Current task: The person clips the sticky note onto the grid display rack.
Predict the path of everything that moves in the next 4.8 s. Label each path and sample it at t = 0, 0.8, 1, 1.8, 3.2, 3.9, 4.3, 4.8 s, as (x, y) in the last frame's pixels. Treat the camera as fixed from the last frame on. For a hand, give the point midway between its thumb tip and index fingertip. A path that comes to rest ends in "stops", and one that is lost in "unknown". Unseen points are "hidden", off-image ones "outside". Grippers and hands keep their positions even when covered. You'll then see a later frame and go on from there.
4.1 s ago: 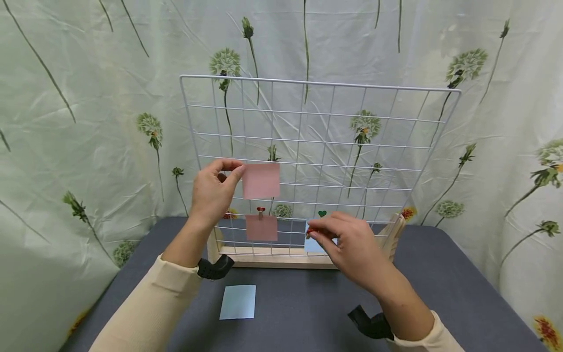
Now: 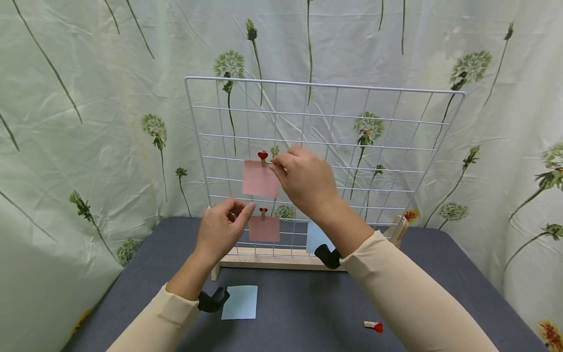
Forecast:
wooden clip with red heart: (374, 326) (374, 326) (374, 326) (374, 326) hidden (355, 312) stops
left hand: (249, 211) (251, 252) (250, 264) (234, 297) (226, 302) (226, 303) (226, 300) (230, 293)
right hand: (270, 166) (286, 220) (292, 239) (301, 315) (360, 323) (358, 319) stops

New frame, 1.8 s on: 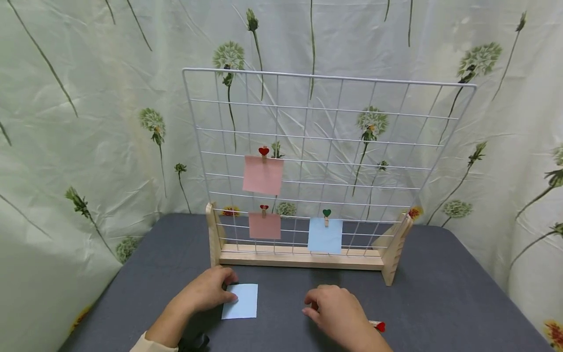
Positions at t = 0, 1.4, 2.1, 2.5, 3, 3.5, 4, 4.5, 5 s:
light blue sticky note: (240, 301) (242, 304) (242, 302) (242, 303) (243, 299) (248, 293) (247, 290) (248, 282) (255, 274)
wooden clip with red heart: (376, 326) hidden (358, 312) stops
left hand: (234, 295) (226, 300) (226, 301) (226, 298) (230, 291) (234, 285) (235, 279) (236, 273) (244, 264)
right hand: (302, 314) (362, 322) (360, 319) (358, 315) (356, 317) (354, 315) (353, 316) (355, 315) (354, 310)

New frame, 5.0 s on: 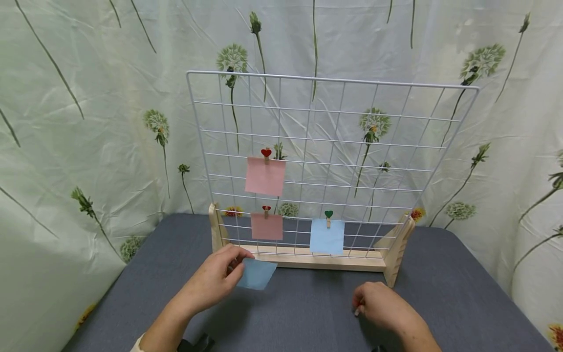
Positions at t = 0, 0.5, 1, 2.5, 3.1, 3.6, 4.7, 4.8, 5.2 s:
light blue sticky note: (257, 274) (267, 265) (301, 247) (347, 191) (351, 181) (358, 182) stops
wooden clip with red heart: (357, 310) (353, 310) (345, 317) (349, 256) (362, 208) (374, 165) (364, 164) stops
left hand: (246, 264) (254, 258) (284, 244) (332, 187) (336, 176) (342, 175) stops
right hand: (355, 311) (351, 311) (342, 316) (351, 256) (369, 208) (383, 162) (369, 162) stops

